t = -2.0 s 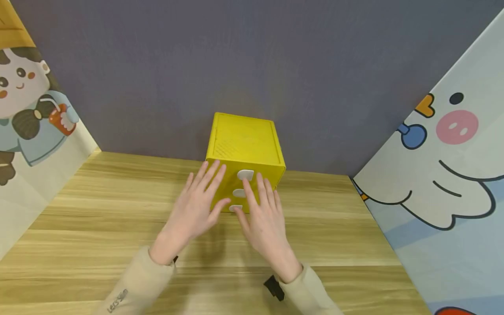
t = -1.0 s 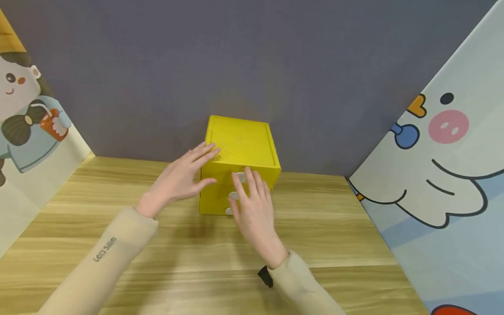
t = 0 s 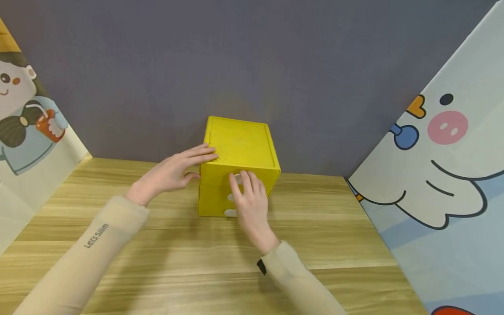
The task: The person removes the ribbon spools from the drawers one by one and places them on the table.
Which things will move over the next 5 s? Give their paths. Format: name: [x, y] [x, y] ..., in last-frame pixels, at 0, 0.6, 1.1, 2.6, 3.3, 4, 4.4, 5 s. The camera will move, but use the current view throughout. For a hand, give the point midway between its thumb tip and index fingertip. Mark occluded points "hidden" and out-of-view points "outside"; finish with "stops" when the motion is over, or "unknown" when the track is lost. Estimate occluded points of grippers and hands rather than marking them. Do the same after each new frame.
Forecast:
yellow plastic drawer with white handle: [240, 177] [240, 177] [240, 181] [241, 194] [242, 200] stops
right hand: [238, 180] [238, 180] [239, 184] [241, 215] [241, 227] [242, 232] [243, 232] [248, 226]

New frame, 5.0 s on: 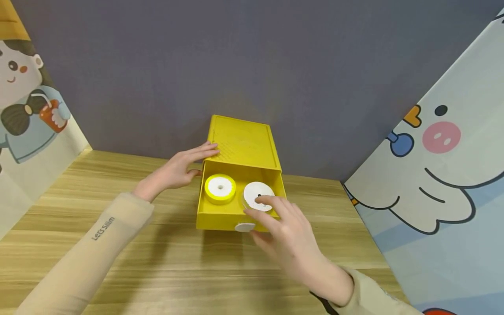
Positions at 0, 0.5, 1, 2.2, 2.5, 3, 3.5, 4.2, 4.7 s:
yellow ribbon spool: [220, 188] [220, 188] [220, 188] [220, 188] [218, 188] [218, 188] [218, 189] [228, 178] [257, 159]
right hand: [251, 223] [249, 203] [236, 184] [213, 193] [213, 195] [213, 196] [213, 196] [222, 183] [250, 162]

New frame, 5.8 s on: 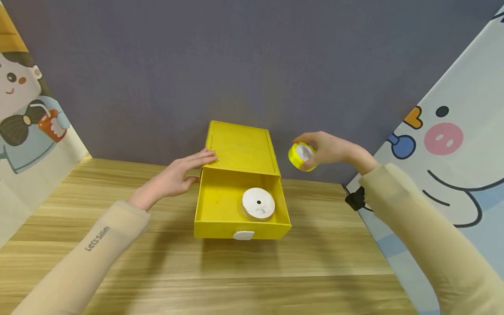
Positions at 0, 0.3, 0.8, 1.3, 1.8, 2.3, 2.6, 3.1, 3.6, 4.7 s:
yellow ribbon spool: [303, 156] [304, 165] [301, 173] [299, 179] [296, 190] [293, 196] [292, 202] [290, 210] stops
right hand: [300, 156] [300, 165] [299, 173] [297, 179] [293, 190] [290, 197] [290, 204] [284, 211] [283, 214] [288, 208]

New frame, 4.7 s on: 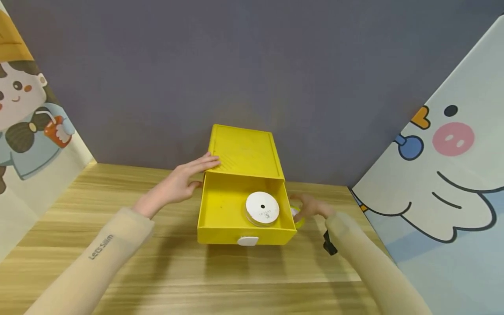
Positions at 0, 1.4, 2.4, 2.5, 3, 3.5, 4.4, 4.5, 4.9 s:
white ribbon spool: [262, 208] [262, 208] [262, 208] [262, 208] [262, 208] [261, 209] [259, 205] [259, 201] [270, 184]
right hand: [293, 211] [287, 162] [252, 202] [250, 202] [246, 213] [250, 215] [248, 211] [248, 207] [259, 189]

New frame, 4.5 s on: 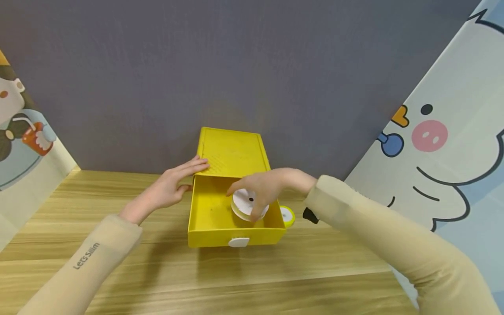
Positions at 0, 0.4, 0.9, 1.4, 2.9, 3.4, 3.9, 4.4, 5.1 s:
white ribbon spool: [250, 202] [261, 185] [292, 169] [312, 181] [292, 237] stops
right hand: [239, 208] [249, 189] [282, 171] [304, 182] [284, 242] [283, 243] [282, 244] [283, 244] [293, 220]

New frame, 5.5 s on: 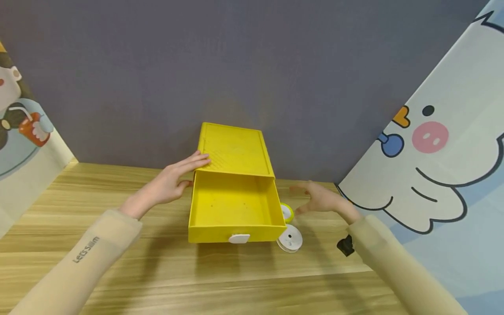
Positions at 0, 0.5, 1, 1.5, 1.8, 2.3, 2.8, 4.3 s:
yellow plastic drawer with white handle: [237, 209] [237, 209] [237, 209] [237, 209] [237, 209] [237, 209] [237, 209] [235, 188]
right hand: [296, 202] [289, 184] [268, 189] [239, 230] [223, 258] [226, 256] [231, 238] [228, 195]

